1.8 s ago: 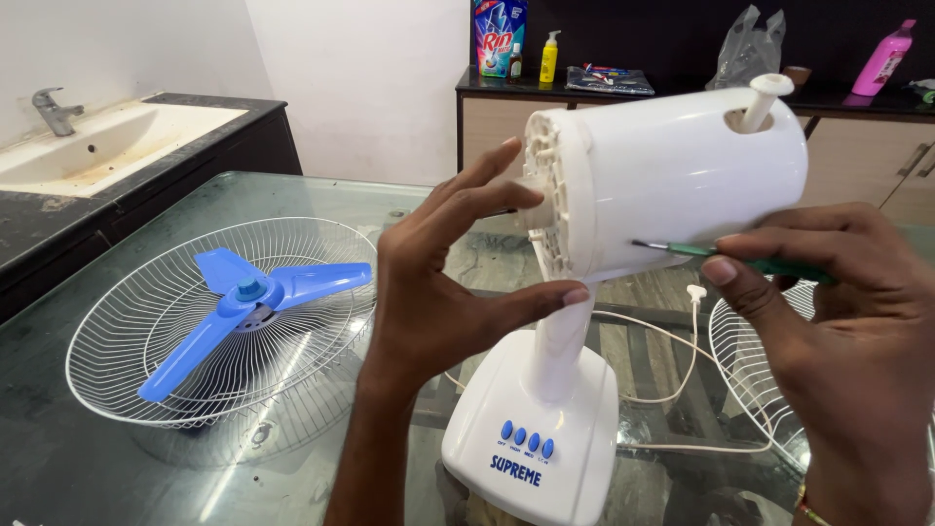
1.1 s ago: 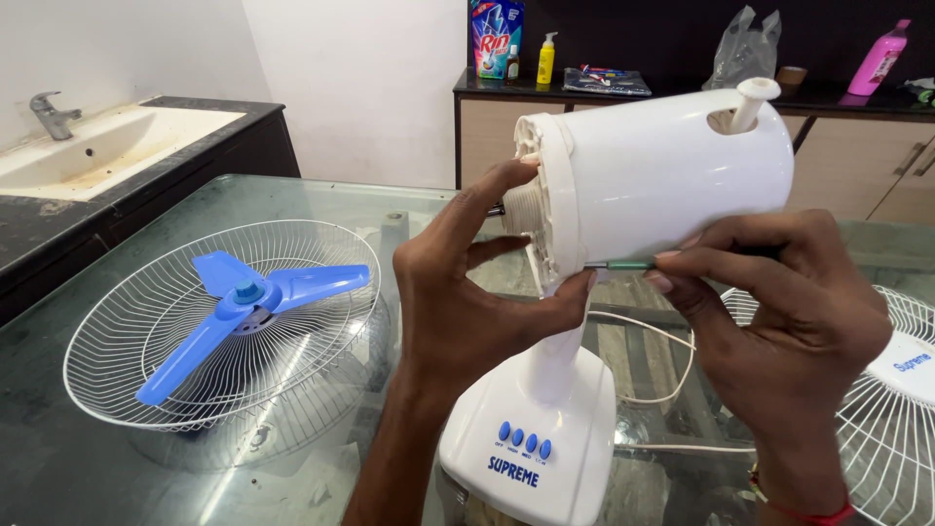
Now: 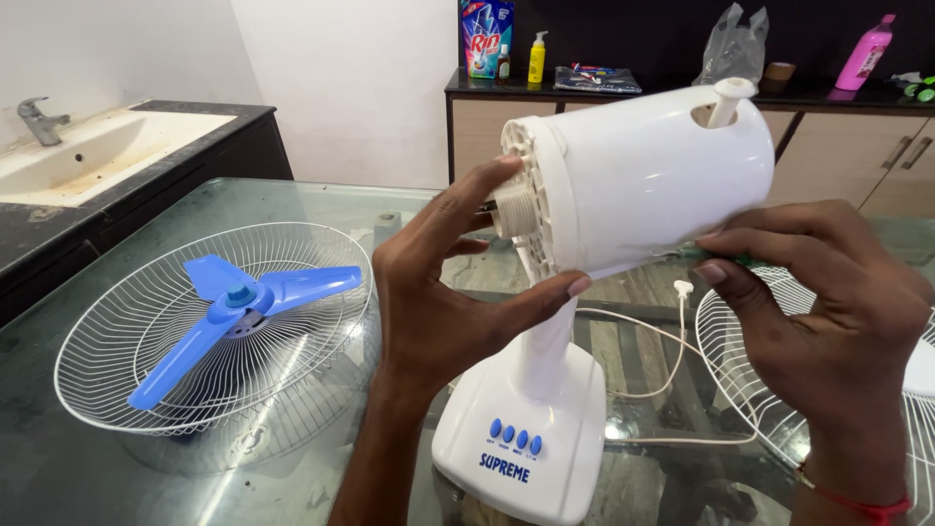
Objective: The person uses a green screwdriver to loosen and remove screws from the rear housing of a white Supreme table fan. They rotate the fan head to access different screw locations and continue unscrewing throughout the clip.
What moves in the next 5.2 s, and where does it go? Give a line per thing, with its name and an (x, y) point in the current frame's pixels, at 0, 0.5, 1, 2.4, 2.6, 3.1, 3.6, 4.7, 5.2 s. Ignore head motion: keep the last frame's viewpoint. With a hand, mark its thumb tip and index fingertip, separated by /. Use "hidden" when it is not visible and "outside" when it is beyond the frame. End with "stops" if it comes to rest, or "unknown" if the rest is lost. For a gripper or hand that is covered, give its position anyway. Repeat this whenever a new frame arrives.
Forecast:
green screwdriver: (730, 257) (730, 245) (671, 237) (581, 390) (582, 381) (584, 375) (600, 366) (641, 364) (615, 342)
white table fan motor head: (628, 181) (619, 176) (592, 171) (579, 178) (579, 178) (577, 177) (576, 175) (571, 173) (569, 172)
left hand: (577, 285)/(514, 159) (571, 303)/(427, 121) (611, 274)/(489, 160) (551, 426)/(510, 375) (569, 364)/(502, 334) (593, 285)/(466, 139) (574, 270)/(501, 146) (574, 258)/(503, 139) (587, 259)/(506, 145)
right hand: (696, 259)/(714, 237) (708, 246)/(722, 227) (666, 245)/(669, 227) (583, 369)/(571, 349) (580, 356)/(581, 346) (581, 350)/(582, 338) (601, 328)/(592, 317) (619, 311)/(615, 295) (597, 301)/(600, 285)

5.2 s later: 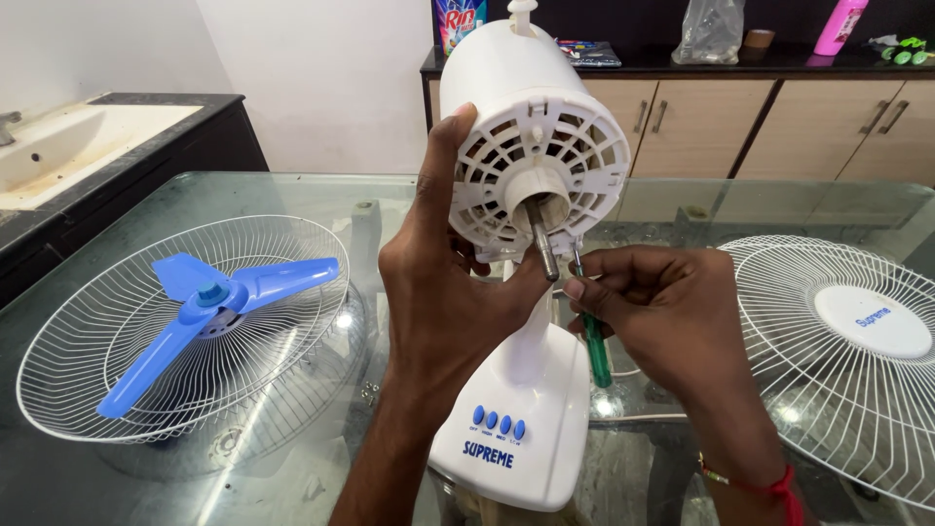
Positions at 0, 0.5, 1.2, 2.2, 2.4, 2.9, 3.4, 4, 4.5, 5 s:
green screwdriver: (590, 321) (590, 329) (579, 335) (570, 334) (565, 348) (556, 363) (558, 365) (554, 368) stops
left hand: (555, 236)/(457, 116) (554, 240)/(454, 119) (574, 247)/(454, 122) (568, 254)/(423, 130) (569, 255)/(410, 118) (565, 256)/(396, 140) (565, 243)/(393, 148) (559, 249)/(397, 147) (557, 256)/(392, 145) (562, 250)/(390, 148)
right hand: (570, 280)/(574, 264) (579, 293)/(576, 279) (578, 286)/(575, 275) (573, 278)/(573, 254) (571, 270)/(567, 253) (570, 267)/(564, 249) (573, 265)/(563, 246) (574, 268)/(569, 256) stops

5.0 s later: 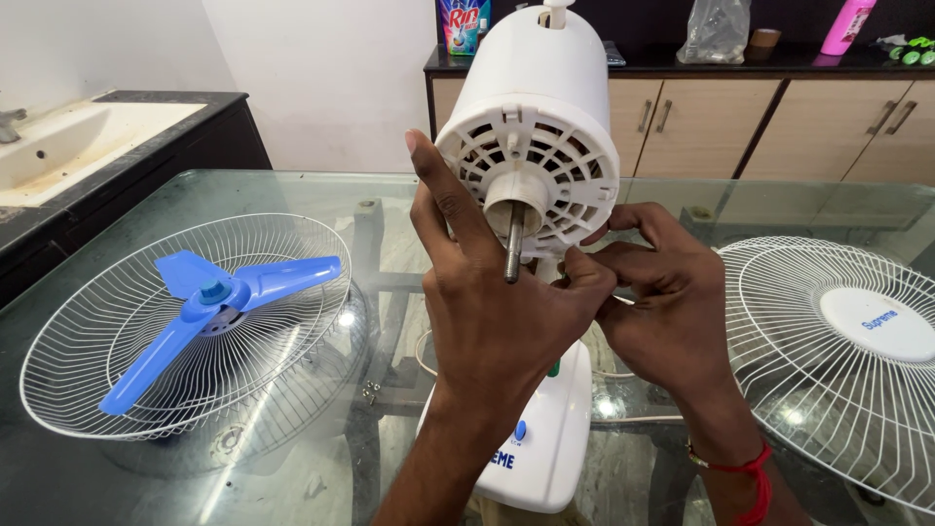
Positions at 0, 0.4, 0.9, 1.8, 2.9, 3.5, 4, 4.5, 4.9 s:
green screwdriver: (554, 367) (557, 361) (554, 365) (656, 263) (610, 246) (654, 227) (646, 219) (643, 217) (629, 227)
white table fan motor head: (532, 137) (532, 134) (533, 136) (532, 135) (562, 134) (569, 135) (566, 136) (568, 137) (576, 136)
left hand: (568, 251)/(395, 146) (569, 245)/(402, 148) (566, 250)/(405, 152) (559, 253)/(399, 145) (538, 275)/(407, 111) (534, 268)/(412, 116) (531, 268)/(418, 110) stops
right hand: (570, 270)/(568, 257) (572, 271)/(570, 248) (572, 271)/(569, 256) (660, 227)/(649, 207) (616, 256)/(615, 238) (621, 252)/(608, 235) (608, 242)/(604, 227) (606, 245)/(599, 229) (589, 244)/(593, 247)

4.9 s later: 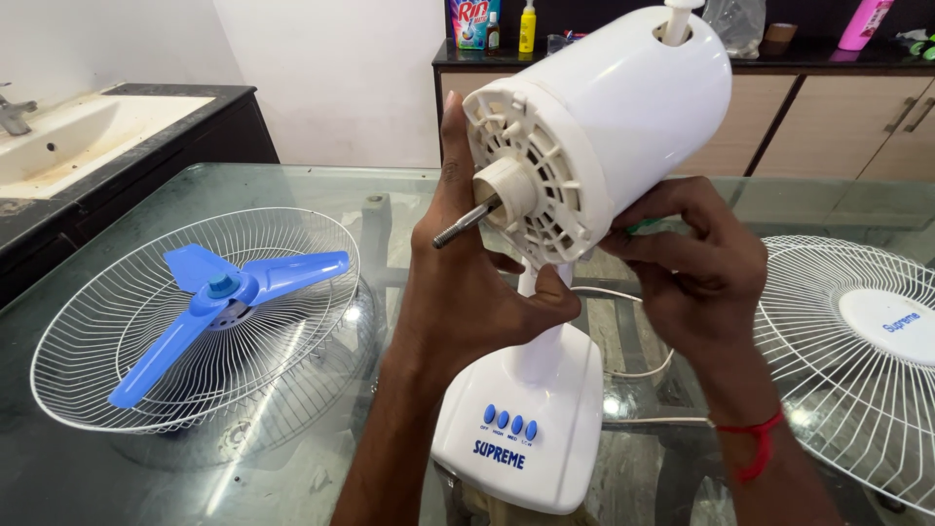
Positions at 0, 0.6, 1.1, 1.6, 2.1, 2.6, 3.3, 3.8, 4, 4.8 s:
green screwdriver: (643, 226) (659, 220) (660, 222) (675, 217) (743, 204) (730, 205) (763, 228) (756, 212) (780, 208) (781, 176)
white table fan motor head: (592, 134) (589, 135) (590, 134) (587, 137) (584, 145) (564, 150) (556, 145) (557, 142) (556, 141) (553, 129)
left hand: (549, 270)/(438, 109) (546, 272)/(438, 101) (543, 274)/(434, 93) (546, 272)/(440, 99) (552, 277)/(454, 110) (584, 272)/(453, 103) (544, 263)/(474, 113) (517, 244)/(470, 121) (502, 241)/(457, 134) (511, 184)/(491, 106)
right hand: (602, 243)/(606, 247) (622, 241)/(615, 230) (617, 247)/(608, 235) (643, 242)/(639, 228) (713, 200)/(716, 186) (701, 200)/(708, 180) (722, 227)/(742, 216) (739, 215)/(776, 202) (759, 220)/(812, 202) (786, 191)/(853, 150)

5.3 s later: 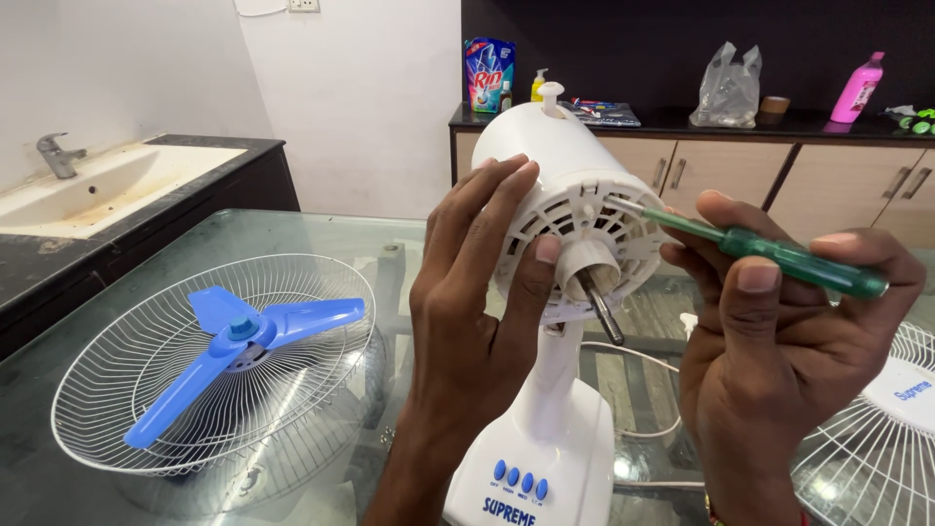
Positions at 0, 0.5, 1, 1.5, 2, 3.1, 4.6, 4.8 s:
green screwdriver: (748, 245) (712, 246) (695, 278) (678, 288) (700, 269) (696, 265) (693, 265) (674, 266)
left hand: (548, 240)/(530, 179) (547, 222)/(539, 174) (557, 232)/(541, 174) (559, 233)/(541, 174) (557, 239)/(542, 177) (556, 239)/(545, 190) (556, 229)/(555, 177) (553, 226)/(553, 176)
right hand: (753, 268)/(815, 255) (711, 265)/(771, 259) (675, 296)/(740, 306) (651, 300)/(691, 316) (688, 283)/(760, 286) (683, 278)/(770, 286) (670, 274)/(748, 281) (643, 281)/(731, 284)

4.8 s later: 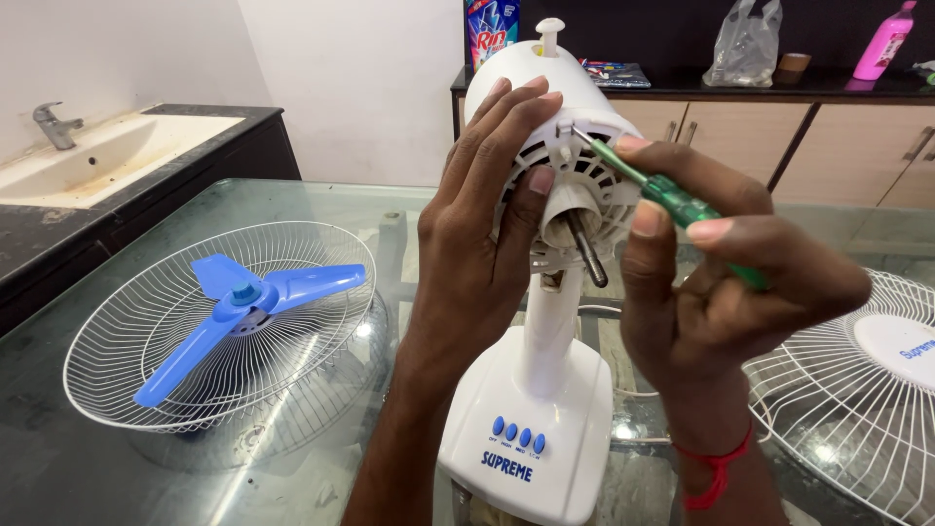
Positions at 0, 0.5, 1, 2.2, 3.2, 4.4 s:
green screwdriver: (671, 200) (709, 170) (704, 173) (711, 155) (705, 166) (709, 171)
left hand: (546, 166)/(546, 112) (547, 167)/(551, 112) (564, 167)/(552, 114) (599, 202)/(555, 131) (650, 255)/(541, 129) (611, 203)/(545, 127)
right hand: (638, 218)/(730, 216) (692, 185)/(765, 186) (687, 192)/(764, 184) (703, 178)/(781, 165) (694, 181)/(783, 164) (695, 194)/(765, 194)

